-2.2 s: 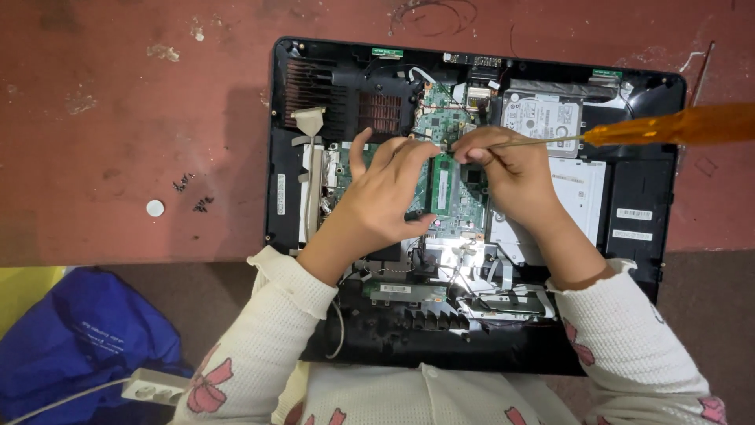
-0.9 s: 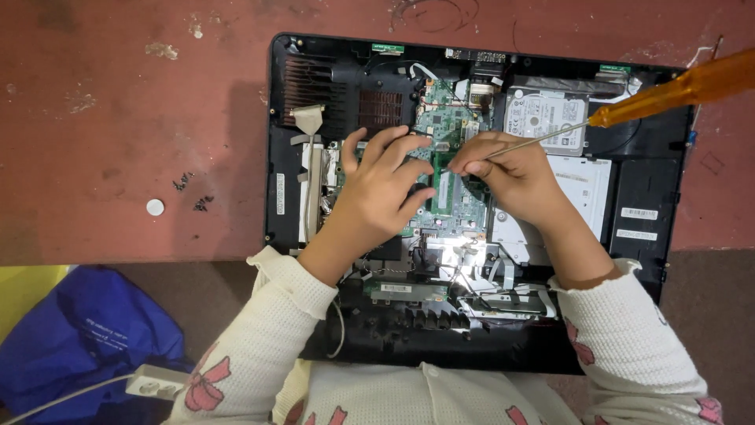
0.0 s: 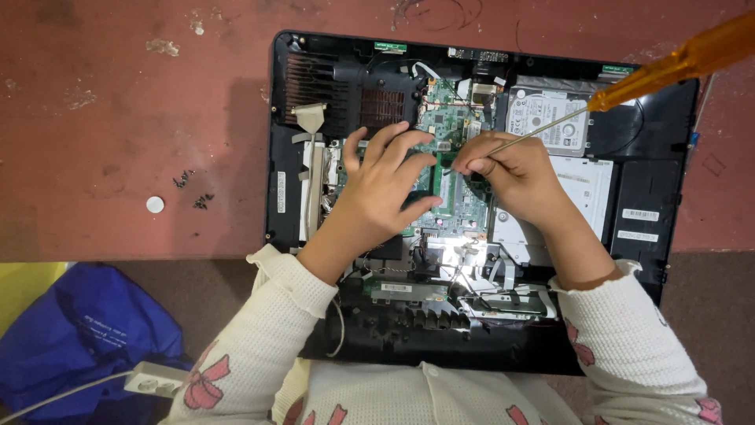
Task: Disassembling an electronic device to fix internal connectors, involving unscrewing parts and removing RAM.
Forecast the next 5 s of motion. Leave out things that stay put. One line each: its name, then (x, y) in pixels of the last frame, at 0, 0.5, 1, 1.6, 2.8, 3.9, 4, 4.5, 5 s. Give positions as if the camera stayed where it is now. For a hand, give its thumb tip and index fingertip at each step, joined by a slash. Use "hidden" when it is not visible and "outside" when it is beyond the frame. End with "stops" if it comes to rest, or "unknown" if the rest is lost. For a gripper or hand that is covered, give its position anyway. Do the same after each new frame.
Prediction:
orange-handled screwdriver: (595, 105) (595, 97) (589, 65) (595, 63) (586, 78) (541, 119) (541, 118) stops
green RAM module: (441, 185) (442, 185) (443, 186) (445, 171) (107, 213) (71, 210) (70, 211) (85, 214) (80, 210)
left hand: (441, 199)/(432, 163) (442, 200)/(436, 157) (440, 223)/(440, 151) (450, 210)/(435, 133) (179, 233)/(61, 204) (128, 209)/(41, 214) (126, 209)/(40, 217) (142, 199)/(67, 225) (136, 199)/(59, 221)
right hand: (468, 159)/(459, 170) (469, 157)/(460, 170) (484, 145)/(472, 162) (485, 142)/(473, 159) (492, 141)/(485, 146) (512, 136)/(503, 137) (515, 135)/(508, 140) (518, 129)/(512, 130) (512, 130)/(506, 129)

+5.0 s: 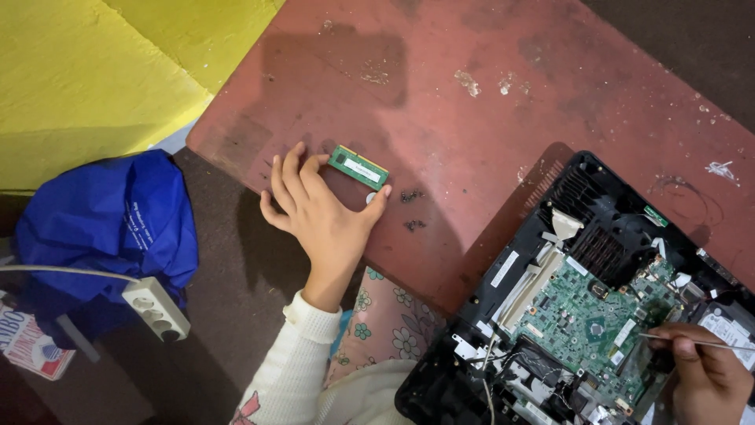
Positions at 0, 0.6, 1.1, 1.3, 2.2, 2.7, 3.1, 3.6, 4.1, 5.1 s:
green RAM module: (359, 168) (362, 168) (360, 167) (359, 167) (362, 160) (358, 152) (362, 141) (360, 139) (350, 142) (350, 142)
left hand: (391, 187)/(327, 160) (401, 186)/(330, 162) (394, 187)/(332, 158) (391, 188)/(333, 157) (361, 189)/(345, 152) (356, 179)/(345, 143) (357, 163)/(347, 133) (354, 158)/(345, 131) (563, 245)/(605, 214) (661, 315)/(664, 298)
right hand: (682, 340)/(675, 336) (683, 341)/(673, 338) (677, 339)/(668, 338) (677, 338)/(666, 337) (677, 338)/(664, 336) outside unknown

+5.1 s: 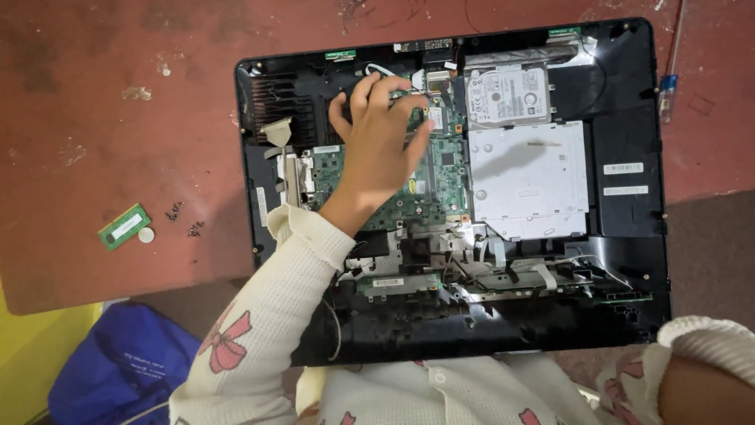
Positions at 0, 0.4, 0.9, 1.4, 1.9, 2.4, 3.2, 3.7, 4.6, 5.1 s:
orange-handled screwdriver: hidden hidden hidden (678, 177) (624, 167) (565, 159) hidden hidden (568, 145) (609, 117)
small white-labelled wireless card: (434, 118) (431, 118) (427, 113) (472, 166) (421, 241) (95, 268) (100, 235) (105, 231) (118, 213) (118, 213)
left hand: (431, 126)/(424, 110) (426, 133)/(423, 108) (423, 134)/(421, 109) (475, 200)/(452, 154) (429, 273)/(391, 241) (126, 274)/(89, 282) (119, 243)/(92, 249) (132, 234)/(87, 244) (65, 253)/(53, 249) (318, 173)/(315, 173)
right hand: (583, 173)/(578, 166) (576, 175)/(570, 170) outside/(754, 291) (548, 169)/(538, 159) (498, 178)/(491, 174) (512, 165)/(504, 160) unknown

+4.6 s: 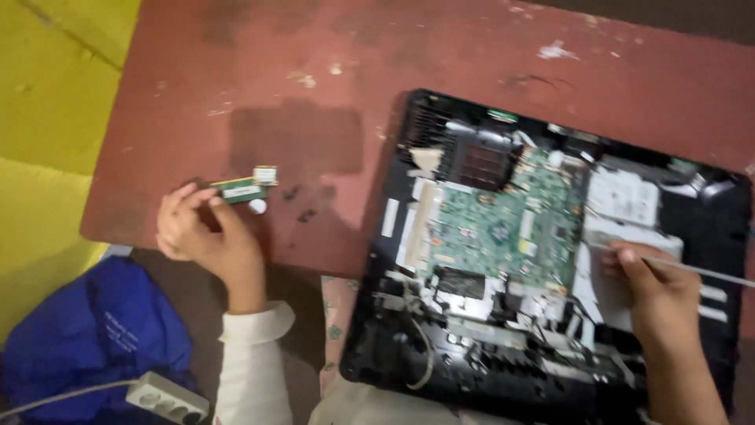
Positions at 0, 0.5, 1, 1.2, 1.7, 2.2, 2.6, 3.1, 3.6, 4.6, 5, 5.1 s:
orange-handled screwdriver: (696, 270) outside (746, 246) (741, 242) (726, 239) (717, 237) (718, 236) (716, 238) (715, 236) (711, 239) stops
left hand: (220, 200)/(213, 192) (498, 218)/(503, 218) (527, 198)/(531, 194) (529, 197)/(534, 195) (542, 196)/(545, 198) (553, 196)/(549, 200) (555, 196)/(549, 200) (544, 200)/(543, 197) (551, 199)/(546, 201) (527, 196)/(535, 175) (530, 185)/(520, 181) (528, 186)/(523, 182)
right hand: (628, 255)/(617, 249) (630, 232)/(620, 227) (621, 197)/(608, 191) (610, 199)/(601, 193) (597, 203)/(588, 199) (587, 206)/(578, 202) (590, 200)/(581, 195) (588, 205)/(579, 200) (586, 203)/(578, 197) (580, 209)/(578, 200) stops

